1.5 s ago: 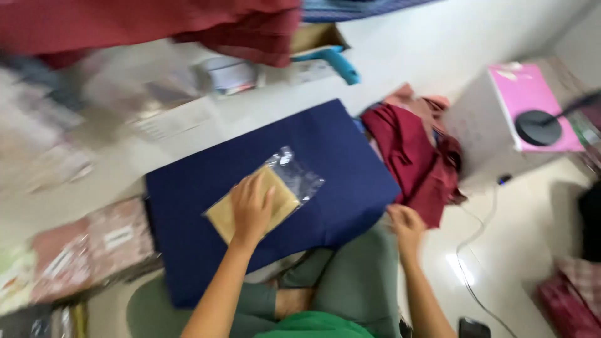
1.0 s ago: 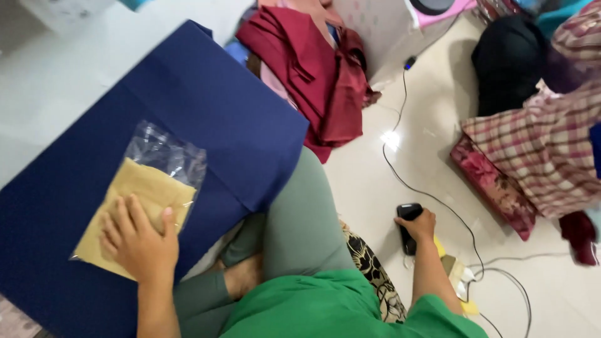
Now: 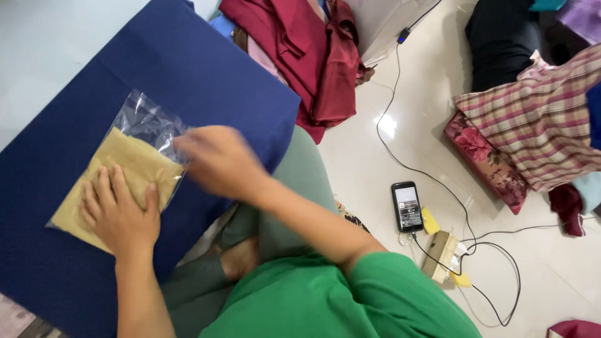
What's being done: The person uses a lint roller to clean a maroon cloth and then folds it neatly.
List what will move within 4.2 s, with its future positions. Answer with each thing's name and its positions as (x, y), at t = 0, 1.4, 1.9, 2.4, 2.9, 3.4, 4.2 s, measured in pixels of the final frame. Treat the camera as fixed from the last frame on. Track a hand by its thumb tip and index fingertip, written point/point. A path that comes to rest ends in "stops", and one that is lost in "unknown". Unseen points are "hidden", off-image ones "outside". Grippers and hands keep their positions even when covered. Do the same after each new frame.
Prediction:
yellow folded cloth in clear plastic bag: (120, 183) (116, 176) (117, 184) (123, 178) (123, 177) (121, 179) (99, 202)
white hijabku label card: hidden hidden hidden hidden (190, 104) (164, 139) (146, 153)
left hand: (150, 184)/(115, 168) (135, 186)/(84, 175) (135, 190)/(87, 176) (132, 190)/(89, 176) (132, 193)/(92, 174) (131, 196)/(90, 173) (167, 179)/(138, 159)
right hand: (187, 160)/(178, 144) outside outside unknown

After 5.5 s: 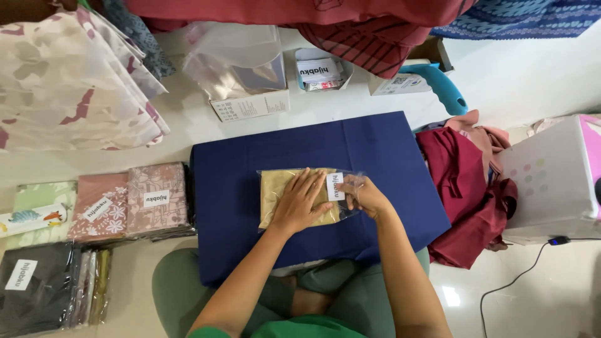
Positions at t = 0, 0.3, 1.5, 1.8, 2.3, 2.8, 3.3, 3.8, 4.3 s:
white hijabku label card: (335, 186) (327, 186) (324, 203) (321, 197) (321, 197) (310, 200) (302, 193) stops
left hand: (333, 205)/(325, 173) (332, 203)/(328, 175) (314, 205)/(309, 175) (314, 206)/(309, 176) (314, 204)/(310, 174) (325, 207)/(323, 177) (306, 205)/(298, 174) (306, 207)/(299, 175) (306, 206)/(294, 173)
right hand: (337, 186)/(339, 187) (327, 184)/(332, 189) (331, 200)/(320, 185) (329, 197)/(320, 184) (329, 196)/(320, 177) (315, 193)/(313, 192) (310, 191)/(307, 192) stops

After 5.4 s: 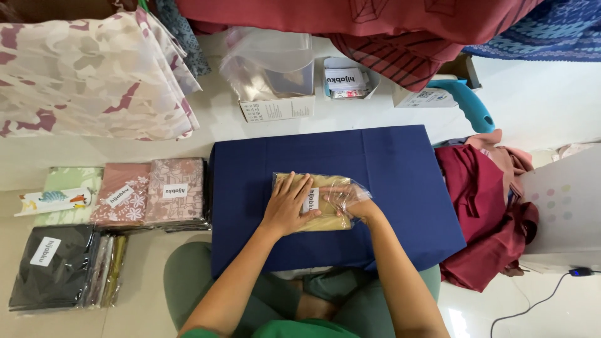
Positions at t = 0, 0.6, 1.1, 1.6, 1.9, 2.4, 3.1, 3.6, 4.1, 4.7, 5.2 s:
yellow folded cloth in clear plastic bag: (314, 202) (317, 203) (321, 205) (335, 192) (353, 142) (328, 200) (327, 195) (327, 192) (326, 190) stops
white hijabku label card: (311, 200) (312, 200) (313, 206) (328, 190) hidden hidden hidden hidden hidden hidden hidden
left hand: (322, 213)/(312, 179) (322, 213)/(314, 181) (342, 182)/(340, 170) (364, 161)/(361, 159) (335, 131)/(332, 129) (302, 240)/(301, 236) (301, 218)/(297, 223) (295, 213)/(293, 220) (330, 186)/(322, 163) (328, 181)/(320, 159) (329, 180)/(321, 159)
right hand: (322, 197)/(320, 187) (379, 198)/(363, 196) (374, 224)/(379, 209) (378, 209)/(396, 186) (370, 156)/(373, 148) (358, 237)/(350, 232) (358, 207)/(357, 213) (359, 205)/(361, 211) (359, 204)/(362, 208) (328, 177)/(333, 156) (327, 177)/(332, 156)

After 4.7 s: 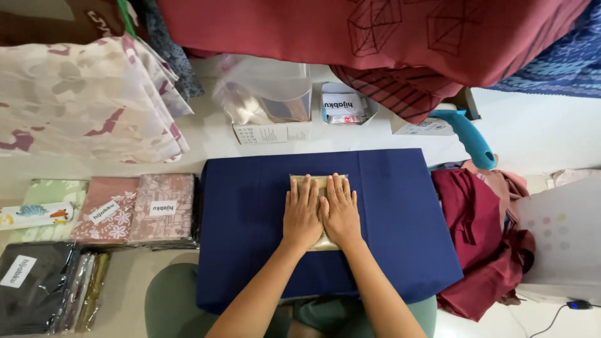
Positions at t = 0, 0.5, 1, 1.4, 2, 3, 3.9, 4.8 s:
left hand: (322, 206)/(315, 182) (323, 204)/(316, 181) (323, 205)/(316, 182) (323, 204)/(315, 182) (322, 205)/(316, 182) (321, 203)/(315, 182) (322, 225)/(313, 212) (297, 234)/(297, 220)
right hand: (322, 200)/(329, 179) (322, 201)/(327, 179) (322, 201)/(327, 179) (322, 201)/(326, 179) (322, 201)/(326, 180) (321, 201)/(325, 180) (326, 197)/(327, 181) (345, 228)/(349, 224)

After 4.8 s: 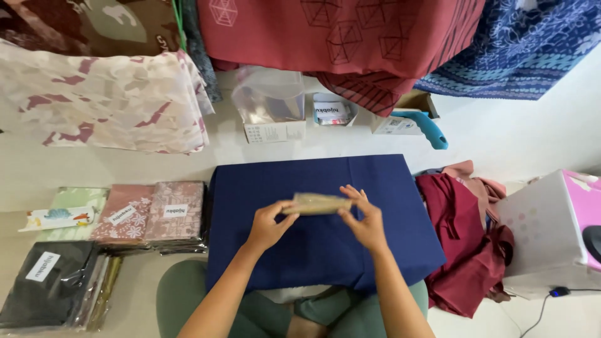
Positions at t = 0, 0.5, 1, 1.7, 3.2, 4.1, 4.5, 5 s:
yellow folded cloth in clear plastic bag: (317, 204) (317, 222) (312, 218) (311, 217) (313, 227) (314, 216) stops
left hand: (298, 215)/(298, 203) (297, 202)/(284, 185) (315, 210)/(307, 191) (315, 208)/(307, 190) (311, 206)/(305, 196) (290, 207)/(294, 211) (263, 219)/(281, 221) (279, 209)/(270, 195)
right hand: (339, 210)/(342, 206) (338, 193)/(344, 192) (316, 209)/(318, 190) (315, 210)/(317, 190) (363, 218)/(362, 207) (338, 207)/(349, 193) (339, 206)/(346, 196) (331, 202)/(336, 189)

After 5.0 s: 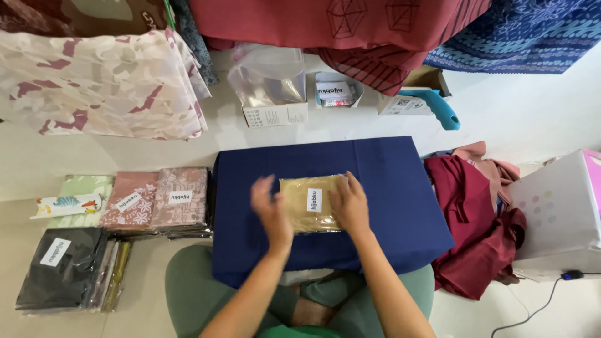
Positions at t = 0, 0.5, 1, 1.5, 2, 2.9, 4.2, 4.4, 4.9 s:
yellow folded cloth in clear plastic bag: (314, 204) (315, 201) (315, 202) (314, 201) (314, 206) (225, 177) (177, 197) (173, 196) (174, 190)
white hijabku label card: (315, 200) (315, 194) (315, 195) (314, 194) (314, 201) (219, 175) (174, 195) hidden hidden
left hand: (281, 197)/(271, 183) (312, 197)/(306, 179) (312, 198)/(307, 180) (311, 198)/(306, 180) (296, 198)/(282, 194) (204, 191)/(197, 177) (167, 205)/(142, 224) (188, 184)/(172, 171) (197, 181)/(186, 164)
right hand: (334, 189)/(339, 175) (316, 199)/(320, 178) (316, 200)/(321, 179) (316, 199)/(320, 179) (328, 196)/(336, 176) (372, 189)/(364, 181) (371, 190)/(363, 182) (368, 191)/(361, 183) (366, 187)/(360, 177)

